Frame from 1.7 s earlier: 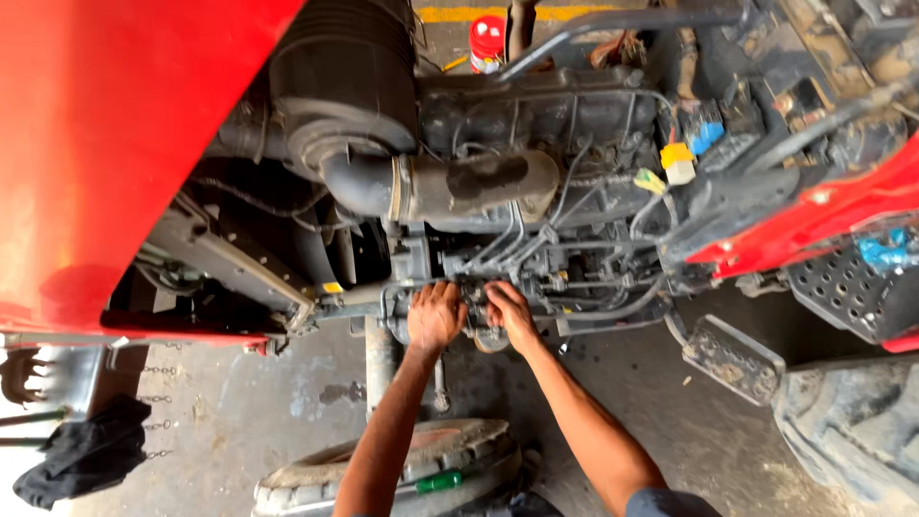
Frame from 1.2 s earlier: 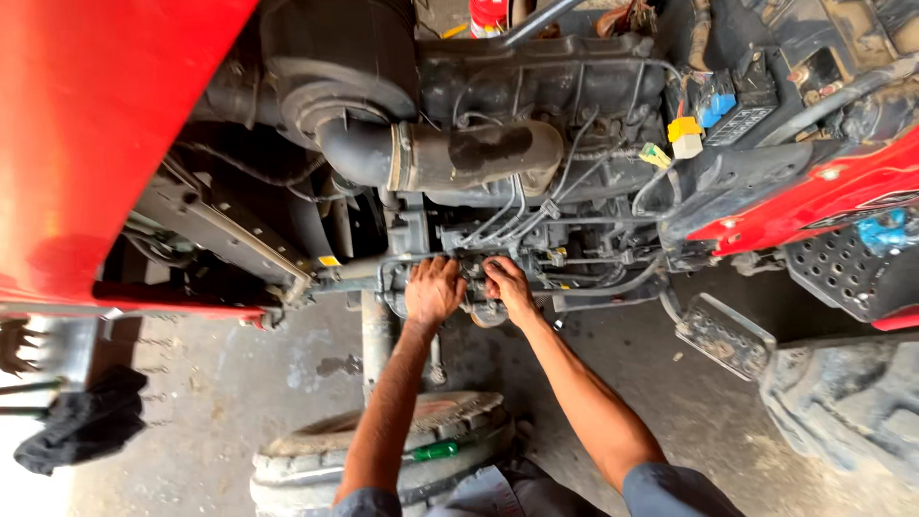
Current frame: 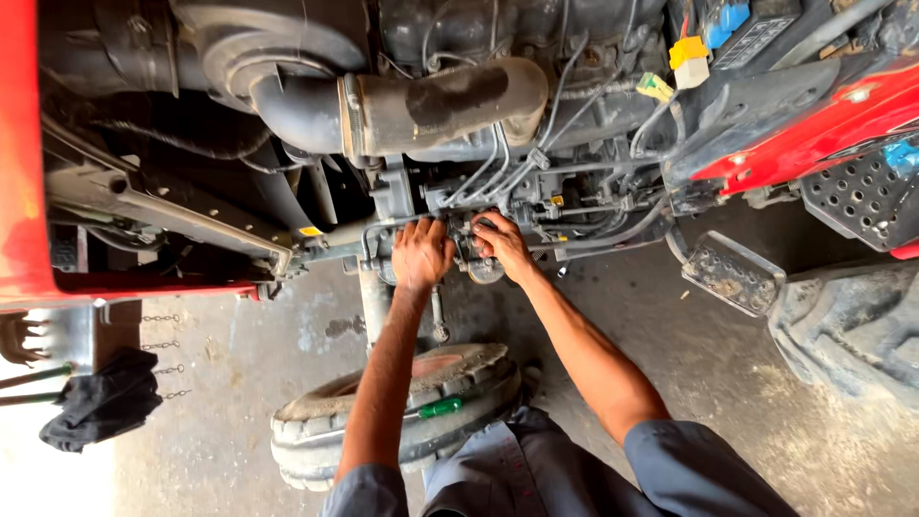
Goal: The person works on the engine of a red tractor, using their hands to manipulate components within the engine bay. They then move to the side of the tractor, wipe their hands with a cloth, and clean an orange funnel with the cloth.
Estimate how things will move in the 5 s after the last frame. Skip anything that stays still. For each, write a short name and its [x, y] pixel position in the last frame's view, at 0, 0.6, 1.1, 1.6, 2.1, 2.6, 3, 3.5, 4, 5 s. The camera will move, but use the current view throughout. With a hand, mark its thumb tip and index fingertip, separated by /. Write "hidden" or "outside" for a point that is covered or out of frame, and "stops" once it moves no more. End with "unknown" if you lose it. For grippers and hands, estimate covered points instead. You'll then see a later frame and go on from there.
left hand: [446, 241]/[439, 239] [446, 247]/[439, 244] [448, 244]/[440, 240] [450, 247]/[441, 241] [451, 253]/[439, 244] [456, 257]/[443, 248] [450, 256]/[439, 246] stops
right hand: [477, 229]/[474, 226] [477, 237]/[475, 231] [468, 231]/[495, 240] stops

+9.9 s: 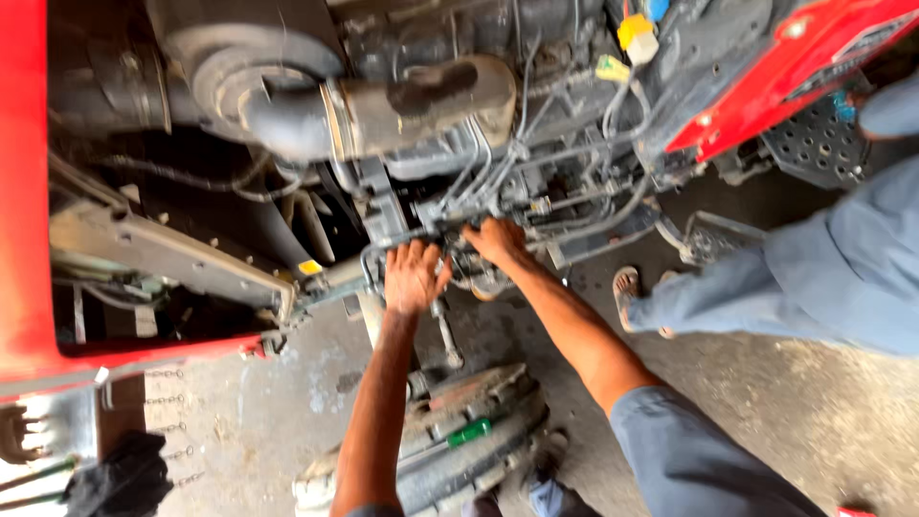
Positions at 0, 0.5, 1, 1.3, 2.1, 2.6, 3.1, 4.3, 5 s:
left hand: [448, 260]/[433, 258] [449, 264]/[434, 260] [450, 269]/[434, 261] [445, 260]/[429, 256] [446, 261]/[430, 254] [450, 269]/[434, 256] [447, 264]/[434, 256] [473, 272]/[483, 234] [475, 256]/[480, 230]
right hand: [462, 232]/[486, 239] [462, 226]/[486, 233] [462, 235]/[488, 241] [463, 228]/[486, 236] [461, 233]/[488, 239] [463, 231]/[489, 238] [472, 242]/[481, 224] [473, 220]/[485, 248] [495, 239]/[477, 219]

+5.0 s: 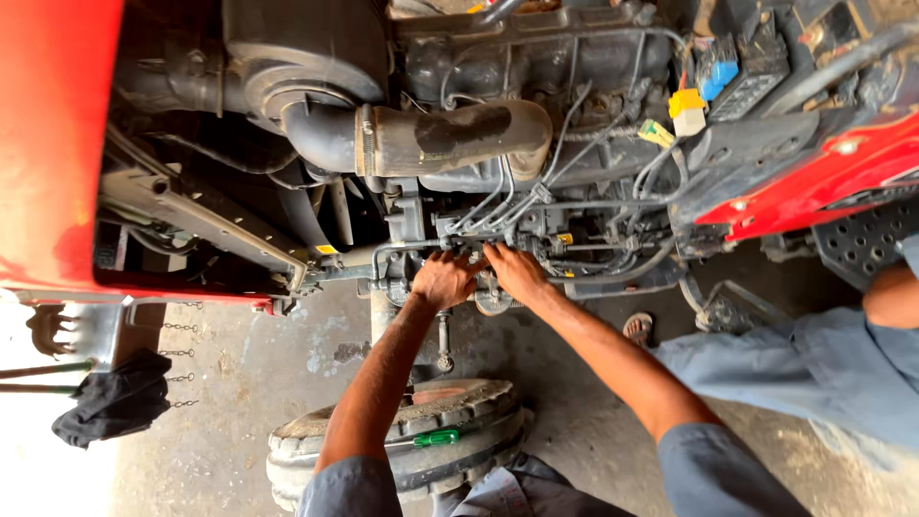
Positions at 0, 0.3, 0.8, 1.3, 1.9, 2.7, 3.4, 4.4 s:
left hand: [477, 280]/[487, 255] [471, 279]/[476, 244] [474, 279]/[472, 257] [471, 278]/[467, 265] [471, 277]/[472, 259] [471, 281]/[472, 258] [473, 280]/[468, 271] outside
right hand: [501, 267]/[489, 243] [484, 258]/[498, 255] [489, 262]/[496, 245] [498, 267]/[502, 247] [486, 258]/[499, 249] [481, 255]/[498, 249] [489, 320]/[490, 340] outside

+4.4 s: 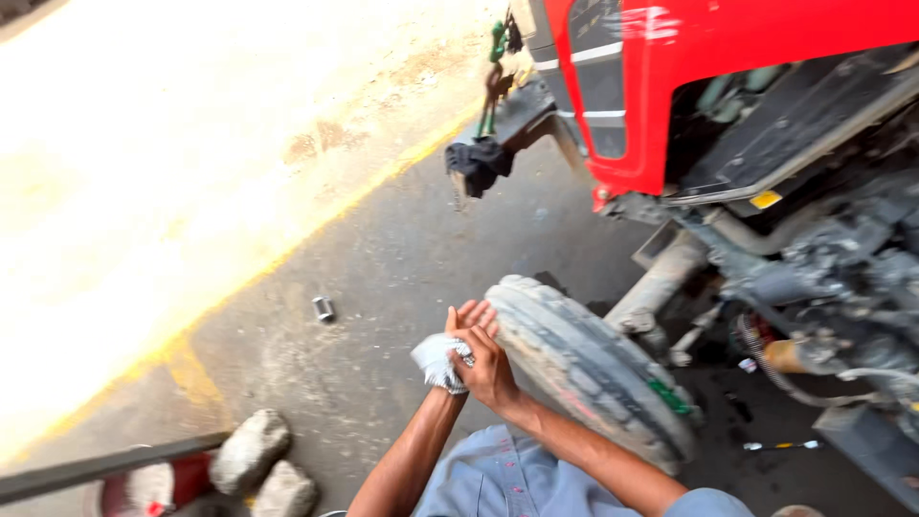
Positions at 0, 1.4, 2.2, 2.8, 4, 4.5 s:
white striped cloth: [441, 360] [396, 70] [470, 20] outside outside outside
left hand: [450, 309]/[477, 299] [345, 123]/[349, 129] outside/[425, 7] outside outside outside
right hand: [461, 346]/[458, 332] [404, 54]/[401, 63] [477, 4]/[477, 18] outside outside outside

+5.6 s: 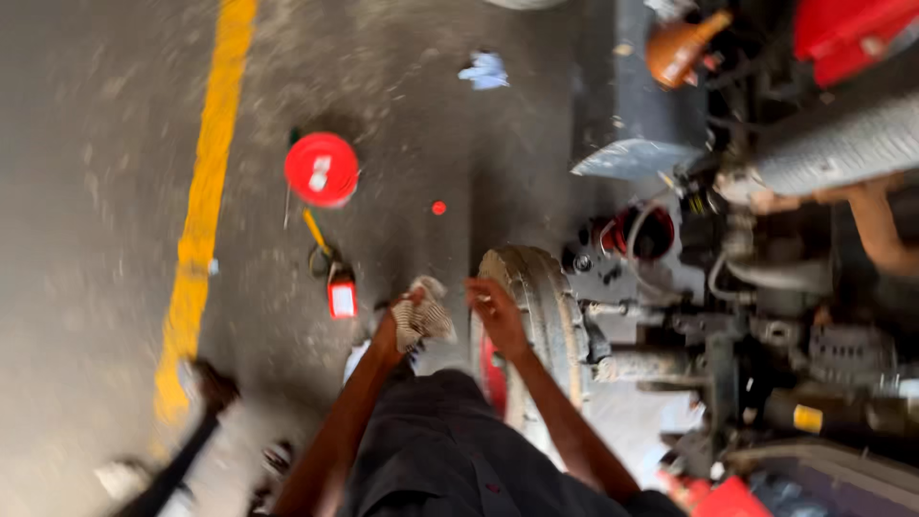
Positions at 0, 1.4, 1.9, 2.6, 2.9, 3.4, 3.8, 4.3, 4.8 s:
white striped cloth: [422, 314] outside outside outside outside outside outside outside outside
orange funnel: [681, 49] outside outside outside outside stops
left hand: [415, 298]/[430, 295] outside outside outside outside outside outside outside outside
right hand: [477, 305]/[468, 288] outside outside outside outside outside outside outside [777, 8]/[782, 13]

